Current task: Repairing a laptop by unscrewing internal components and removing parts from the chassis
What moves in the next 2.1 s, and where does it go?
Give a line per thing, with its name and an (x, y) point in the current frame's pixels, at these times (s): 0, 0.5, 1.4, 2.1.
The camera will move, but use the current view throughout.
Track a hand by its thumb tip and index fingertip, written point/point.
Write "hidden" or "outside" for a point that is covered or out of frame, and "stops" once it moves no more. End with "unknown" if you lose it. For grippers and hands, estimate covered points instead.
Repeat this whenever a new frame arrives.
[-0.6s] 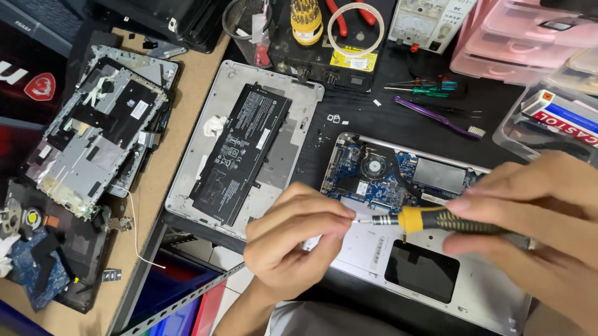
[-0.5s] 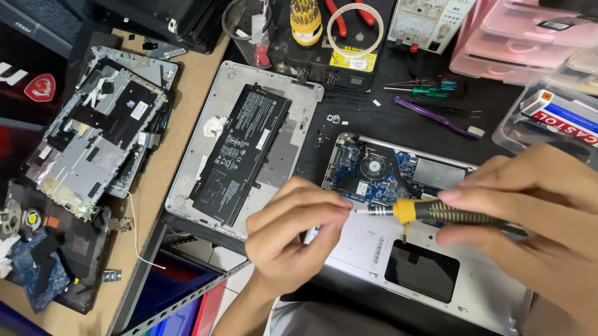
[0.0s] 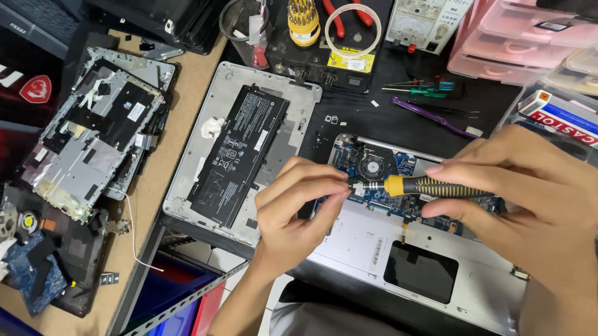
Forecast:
yellow and black screwdriver: (413, 186) (415, 181) (347, 93) (320, 111)
left hand: (346, 189)/(346, 189) (350, 192)/(339, 180) (360, 118)/(358, 111) (333, 128)/(329, 125)
right hand: (422, 206)/(435, 169) (421, 201)/(437, 165) (364, 119)/(368, 64) (324, 111)/(316, 88)

